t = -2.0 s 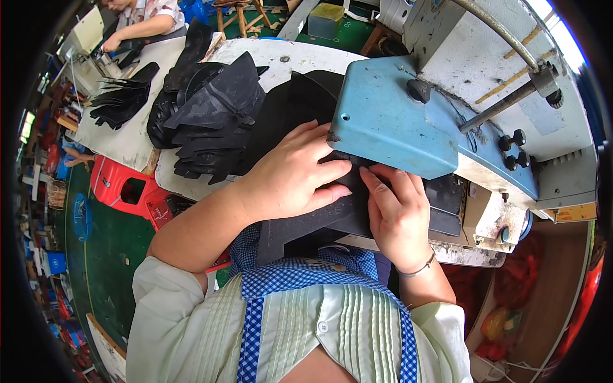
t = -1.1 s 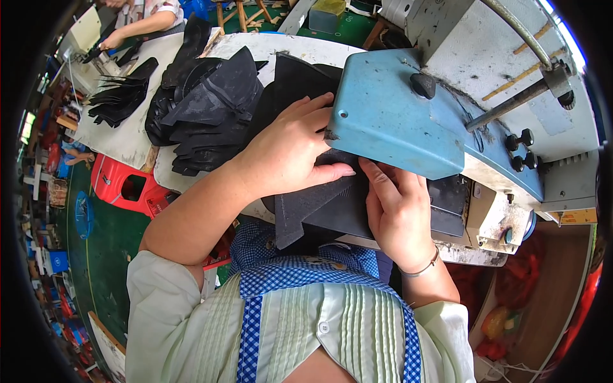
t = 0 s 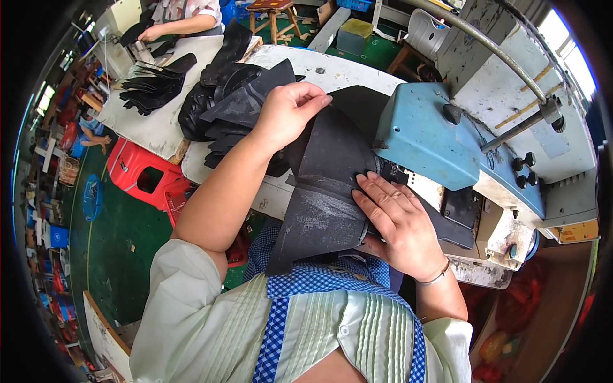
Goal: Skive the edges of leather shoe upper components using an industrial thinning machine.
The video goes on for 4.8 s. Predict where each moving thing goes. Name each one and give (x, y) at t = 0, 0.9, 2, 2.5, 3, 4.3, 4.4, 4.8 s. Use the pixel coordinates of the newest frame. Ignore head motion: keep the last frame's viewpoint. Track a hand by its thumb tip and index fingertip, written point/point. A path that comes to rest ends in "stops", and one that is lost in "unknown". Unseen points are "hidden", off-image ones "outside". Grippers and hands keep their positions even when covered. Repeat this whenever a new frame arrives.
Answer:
black leather shoe upper: (329, 187) (332, 235) hidden hidden hidden hidden hidden hidden
black leather shoe upper: (247, 99) (269, 102) (345, 217) (345, 214) (349, 209) (344, 194) (344, 193) (345, 183)
left hand: (326, 100)/(325, 103) (259, 94)/(249, 83) (361, 216)/(373, 180) (369, 209)/(376, 176) (363, 205)/(376, 174) (366, 178)/(377, 155) stops
right hand: (369, 238)/(358, 194) (369, 234)/(367, 222) (395, 213)/(385, 186) (396, 206)/(391, 183) (395, 207)/(391, 183) (398, 213)/(394, 186) stops

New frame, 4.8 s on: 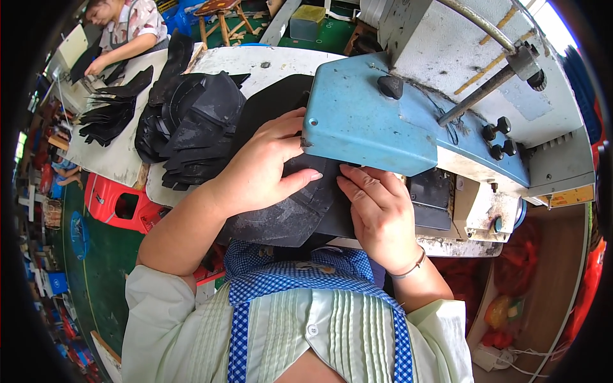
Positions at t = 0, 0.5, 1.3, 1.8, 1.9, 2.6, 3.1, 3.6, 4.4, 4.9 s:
black leather shoe upper: (292, 184) (293, 183) (288, 172) (292, 157) (291, 154) (271, 198) (269, 198) (284, 225) hidden hidden
black leather shoe upper: (208, 113) (208, 113) (208, 113) (208, 113) (208, 113) (208, 113) (208, 113) (215, 120) (251, 216) (293, 222)
left hand: (311, 177)/(323, 146) (313, 195)/(320, 178) (327, 187)/(334, 157) (322, 170)/(328, 136) (321, 165)/(328, 130) (261, 162)/(267, 146) (227, 91)/(232, 93) (187, 115)/(182, 110) (204, 173)/(214, 164) (312, 223)/(318, 179)
right hand: (359, 201)/(344, 179) (355, 203)/(347, 178) (358, 197)/(345, 169) (362, 197)/(343, 165) (363, 196)/(344, 165) (322, 244)/(296, 199) (319, 229)/(295, 200) (314, 214)/(301, 203) (321, 215)/(300, 194) (348, 214)/(334, 182)

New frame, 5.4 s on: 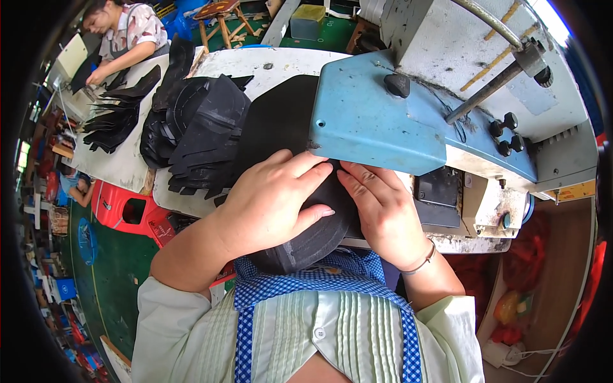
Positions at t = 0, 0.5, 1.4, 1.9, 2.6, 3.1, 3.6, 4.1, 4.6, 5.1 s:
black leather shoe upper: (305, 215) (307, 213) (300, 203) (295, 189) (299, 185) (299, 182) (299, 171) (298, 156) (271, 151) (282, 195)
left hand: (322, 214)/(323, 171) (325, 209)/(325, 168) (322, 189)/(335, 156) (321, 195)/(331, 163) (325, 186)/(331, 178) (336, 198)/(334, 164) (338, 191)/(336, 146) (337, 170)/(329, 134) (298, 159)/(297, 119) (265, 96)/(267, 90)
right hand: (361, 199)/(344, 174) (361, 203)/(349, 171) (366, 203)/(354, 178) (371, 201)/(354, 181) (373, 197)/(356, 177) (372, 195)/(356, 166) (369, 193)/(354, 163) unknown

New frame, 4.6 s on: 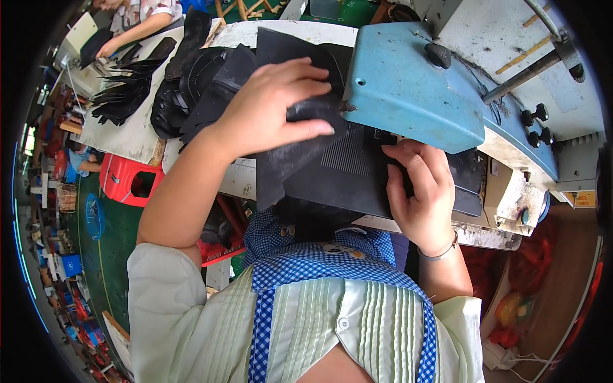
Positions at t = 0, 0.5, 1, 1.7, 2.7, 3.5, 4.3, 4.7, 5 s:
black leather shoe upper: (292, 120) (297, 169) (296, 172) (323, 210) hidden hidden hidden hidden hidden
black leather shoe upper: (218, 86) (218, 86) (218, 86) (243, 92) (294, 210) (320, 194) (329, 186) (328, 178) (327, 174)
left hand: (322, 129)/(324, 87) (289, 62)/(291, 56) (188, 72)/(195, 81) (240, 87)/(216, 84) (304, 205)/(312, 168) (347, 179)/(359, 143) (349, 176)/(358, 139) (346, 161)/(357, 127) (345, 155)/(355, 126)
right hand: (390, 179)/(386, 147) (354, 210)/(337, 170) (351, 208)/(334, 178) (372, 199)/(367, 185) (353, 229)/(332, 199) (390, 178)/(376, 147) (388, 177)/(381, 145) (399, 175)/(384, 147) (394, 172)/(384, 144)

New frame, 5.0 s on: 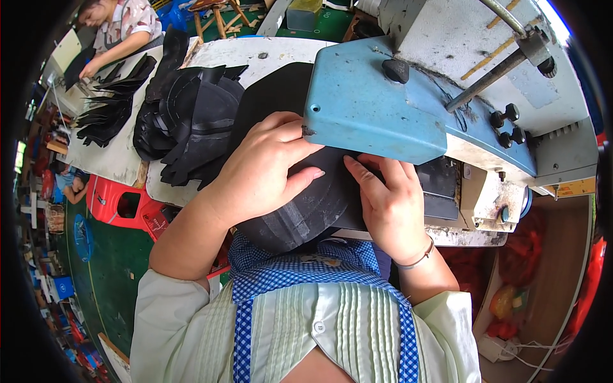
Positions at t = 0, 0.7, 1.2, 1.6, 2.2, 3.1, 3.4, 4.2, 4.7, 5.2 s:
black leather shoe upper: (297, 191) (293, 185) (292, 178) (298, 174) (297, 167) (288, 140) (281, 182) (275, 203) (303, 218) hidden
black leather shoe upper: (211, 124) (211, 124) (211, 124) (211, 124) (211, 124) (211, 124) (211, 124) (211, 124) (220, 122) (199, 138)
left hand: (313, 172)/(322, 144) (308, 175)/(319, 153) (303, 182)/(316, 157) (311, 183)/(321, 163) (321, 175)/(327, 140) (311, 126)/(314, 98) (291, 177)/(295, 142) (167, 103)/(171, 107) (202, 120)/(192, 117) (168, 135)/(167, 126)
right hand: (364, 184)/(351, 158) (362, 183)/(351, 160) (362, 182)/(351, 158) (366, 180)/(349, 157) (363, 180)/(351, 158) (362, 177)/(349, 153) (332, 229)/(331, 177) (321, 239)/(299, 216) (339, 210)/(330, 196) (315, 237)/(294, 252)

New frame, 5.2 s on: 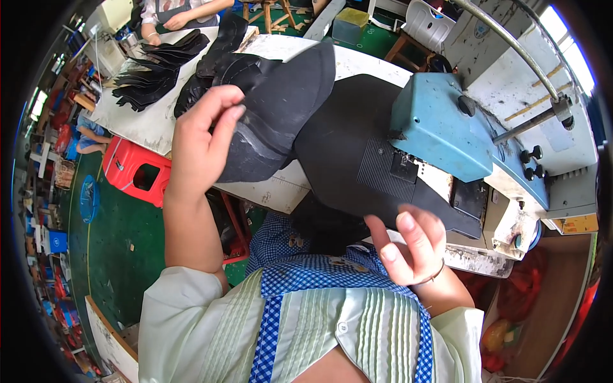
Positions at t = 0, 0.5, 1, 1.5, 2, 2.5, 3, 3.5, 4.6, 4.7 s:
black leather shoe upper: (273, 120) (328, 206) (347, 211) (349, 202) (352, 193) (350, 185) (349, 178) (351, 173) stops
left hand: (236, 109)/(238, 100) (291, 171)/(299, 152) (347, 208)/(363, 172) (365, 202)/(376, 171) (363, 187)/(383, 163) (366, 177)/(379, 152) (365, 171)/(380, 154) (368, 179)/(383, 164) (378, 189)/(387, 157) (378, 188)/(388, 155)
right hand: (372, 232)/(365, 239) (378, 209)/(365, 181) (394, 216)/(388, 186) (402, 211)/(396, 181) (411, 202)/(404, 177) (411, 200)/(403, 172) stops

